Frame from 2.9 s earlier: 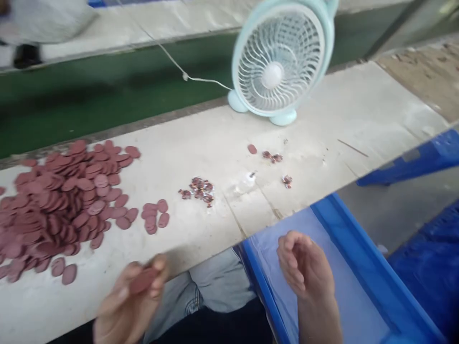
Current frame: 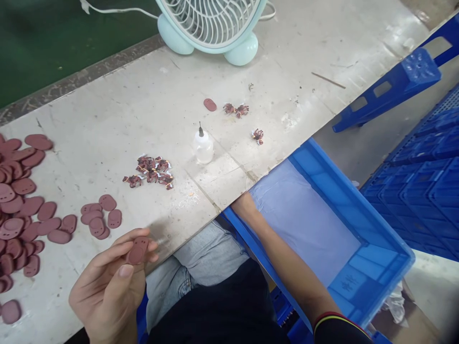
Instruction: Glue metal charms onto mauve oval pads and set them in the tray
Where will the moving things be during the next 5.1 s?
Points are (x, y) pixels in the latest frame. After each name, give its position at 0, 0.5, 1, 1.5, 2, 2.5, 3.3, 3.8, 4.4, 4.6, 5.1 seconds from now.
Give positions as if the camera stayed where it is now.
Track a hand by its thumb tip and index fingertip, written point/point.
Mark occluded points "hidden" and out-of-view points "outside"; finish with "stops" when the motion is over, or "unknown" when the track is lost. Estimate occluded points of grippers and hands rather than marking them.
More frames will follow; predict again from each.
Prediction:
clear glue bottle: (204, 147) (204, 147) (204, 147) (204, 147) (163, 211) (130, 246) (96, 277) (68, 294) (188, 172) (177, 153) (177, 153)
mauve oval pad: (137, 252) (138, 252) (134, 254) (108, 256) (97, 287) (95, 286) (101, 282) (99, 284) (91, 284) stops
left hand: (137, 262)/(130, 246) (134, 259)/(131, 246) (128, 262)/(125, 249) (96, 264)/(107, 243) (94, 302)/(101, 262) (92, 299)/(98, 271) (89, 290)/(113, 260) (79, 292)/(116, 258) (85, 290)/(95, 268) (86, 284)/(96, 263) (79, 287)/(93, 264)

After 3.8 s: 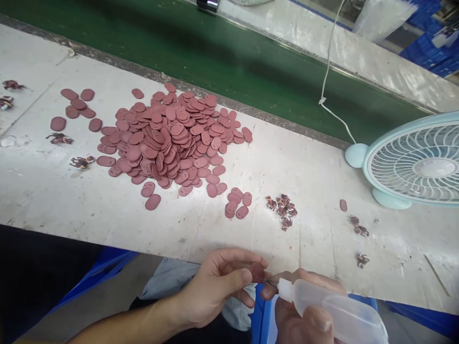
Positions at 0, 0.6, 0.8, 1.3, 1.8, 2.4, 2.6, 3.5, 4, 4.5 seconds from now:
clear glue bottle: (334, 312) (315, 239) (338, 237) stops
mauve oval pad: (256, 272) (253, 267) (247, 262) (239, 257) (241, 264) (239, 261) (239, 259) (256, 269) (260, 270) (269, 273)
metal charm: hidden hidden hidden hidden hidden (305, 220) (307, 241) (266, 268) (267, 268) (276, 271)
left hand: (256, 271)/(265, 261) (249, 268)/(256, 256) (245, 260)/(251, 250) (235, 254)/(242, 244) (238, 260)/(244, 249) (235, 259)/(241, 248) (237, 258)/(241, 247) (251, 279)/(250, 281) (252, 276)/(252, 278) (258, 281)/(262, 280)
right hand: (314, 297)/(307, 275) (351, 243)/(334, 230) (370, 251)/(338, 231) (262, 244)/(280, 214) (264, 234)/(274, 207) (302, 218)/(299, 214) (302, 246)/(300, 240) (265, 275)/(260, 270) (268, 278)/(267, 270) (278, 282)/(279, 271)

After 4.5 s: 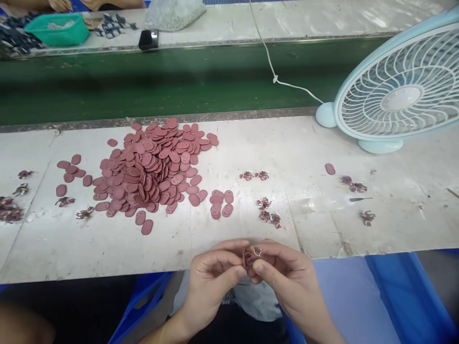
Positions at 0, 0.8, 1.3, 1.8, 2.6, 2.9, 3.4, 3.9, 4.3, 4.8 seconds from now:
clear glue bottle: (324, 204) (324, 204) (324, 204) (324, 204) (323, 252) (336, 252) (343, 213) stops
mauve oval pad: (216, 208) (221, 215) (218, 234) (203, 240) (257, 257) (248, 262) (236, 254) (236, 261) (242, 270) (241, 263)
blue plastic tray: (366, 301) (366, 301) (366, 301) (366, 301) (366, 301) (366, 301) (366, 301) outside outside (369, 312)
left hand: (243, 269)/(244, 267) (225, 221)/(221, 213) (220, 239)/(223, 226) (208, 244)/(203, 229) (255, 259)/(260, 245) (251, 270)/(251, 243) (241, 261)/(235, 237) (245, 276)/(237, 245) (254, 290)/(244, 254) (249, 274)/(239, 250)
right hand: (256, 264)/(254, 254) (310, 243)/(311, 244) (295, 232)/(299, 225) (330, 256)/(328, 263) (332, 251)/(307, 239) (345, 244)/(322, 235) (383, 240)/(334, 223) (295, 309)/(294, 283) (296, 330)/(295, 301) (389, 275)/(350, 265)

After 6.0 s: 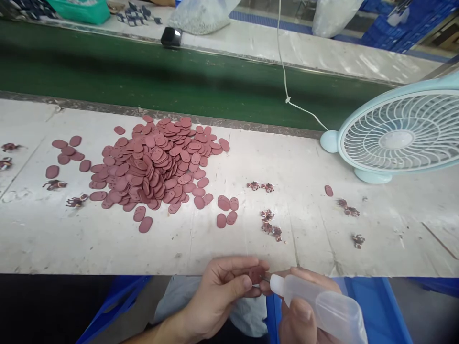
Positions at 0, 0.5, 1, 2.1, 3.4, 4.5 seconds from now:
clear glue bottle: hidden hidden (331, 307) (336, 233) stops
mauve oval pad: (256, 275) (254, 274) (254, 275) (243, 268) (254, 272) hidden
metal charm: (277, 232) (277, 232) (277, 232) (279, 241) (261, 268) hidden
left hand: (253, 278)/(258, 262) (252, 277)/(257, 261) (251, 275)/(255, 260) (240, 269)/(246, 257) (251, 281)/(249, 282) (221, 239)/(226, 228)

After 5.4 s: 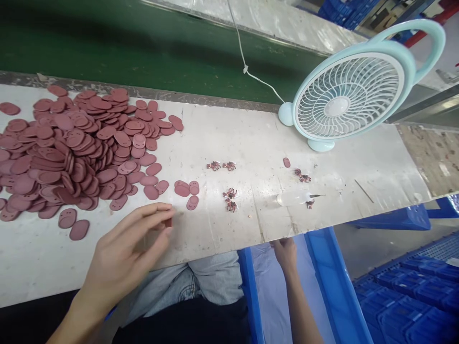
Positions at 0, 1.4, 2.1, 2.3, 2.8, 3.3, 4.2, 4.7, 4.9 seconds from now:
mauve oval pad: hidden hidden (239, 287) (234, 286) (204, 261) (196, 256) (208, 252) (210, 251) (212, 250)
mauve oval pad: (167, 222) (178, 219) stops
metal charm: (231, 205) (231, 205) (231, 205) (231, 205) (232, 206) (235, 233) (219, 249) (221, 246) (223, 245)
left hand: (169, 231)/(175, 213) (177, 231)/(187, 216) (237, 284)/(239, 276) (233, 294)/(234, 284) (202, 266)/(209, 247) (196, 263)/(201, 239) (205, 263)/(203, 262) (208, 260)/(205, 259) (210, 259)/(208, 259)
right hand: (271, 235)/(273, 236) (267, 233)/(268, 231) (245, 274)/(245, 277) (243, 275)/(242, 280) (239, 214)/(233, 209) (231, 235)/(226, 232) (213, 257)/(210, 249) (215, 253)/(213, 247) (217, 252)/(216, 245)

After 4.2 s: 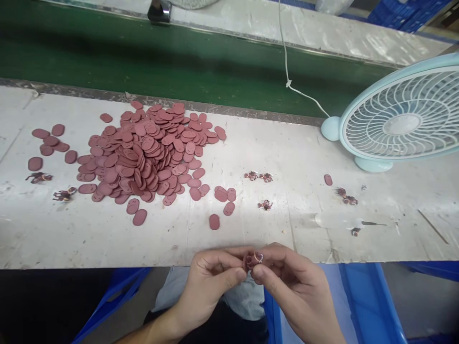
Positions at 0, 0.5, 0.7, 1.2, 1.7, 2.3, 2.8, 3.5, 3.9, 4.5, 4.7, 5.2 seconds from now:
clear glue bottle: (334, 221) (334, 221) (334, 221) (334, 221) (334, 221) (334, 221) (334, 221) (334, 221) (334, 221) (334, 221) (340, 221) (315, 277)
mauve oval pad: (249, 262) (251, 262) (253, 261) (312, 284) hidden hidden hidden hidden hidden hidden hidden hidden
mauve oval pad: (214, 222) (214, 222) (214, 222) (215, 222) (205, 228) (210, 234) (198, 234) (199, 233) (219, 248) (233, 249) (240, 253) (247, 259)
metal charm: hidden hidden hidden hidden hidden hidden (297, 276) (293, 274) (296, 272) (273, 212) stops
metal charm: (256, 261) (258, 258) (260, 257) (322, 287) hidden hidden hidden hidden hidden hidden hidden hidden
left hand: (245, 272)/(244, 271) (248, 270)/(247, 268) (251, 270)/(249, 269) (218, 242)/(227, 230) (211, 238)/(218, 226) (209, 242)/(216, 235) (199, 237)/(203, 228) (196, 233)/(200, 227) (215, 245)/(219, 239) (231, 248)/(233, 241) (237, 253)/(240, 245) (243, 256)/(250, 245)
right hand: (255, 268)/(253, 260) (257, 265)/(255, 259) (259, 264)/(258, 257) (327, 290)/(322, 280) (297, 255)/(297, 258) (290, 252)/(292, 251) (299, 267)/(301, 268) (293, 269)/(297, 274) (302, 280)/(308, 276) (366, 233)/(330, 210) (359, 218)/(346, 208) (292, 271)/(291, 252)

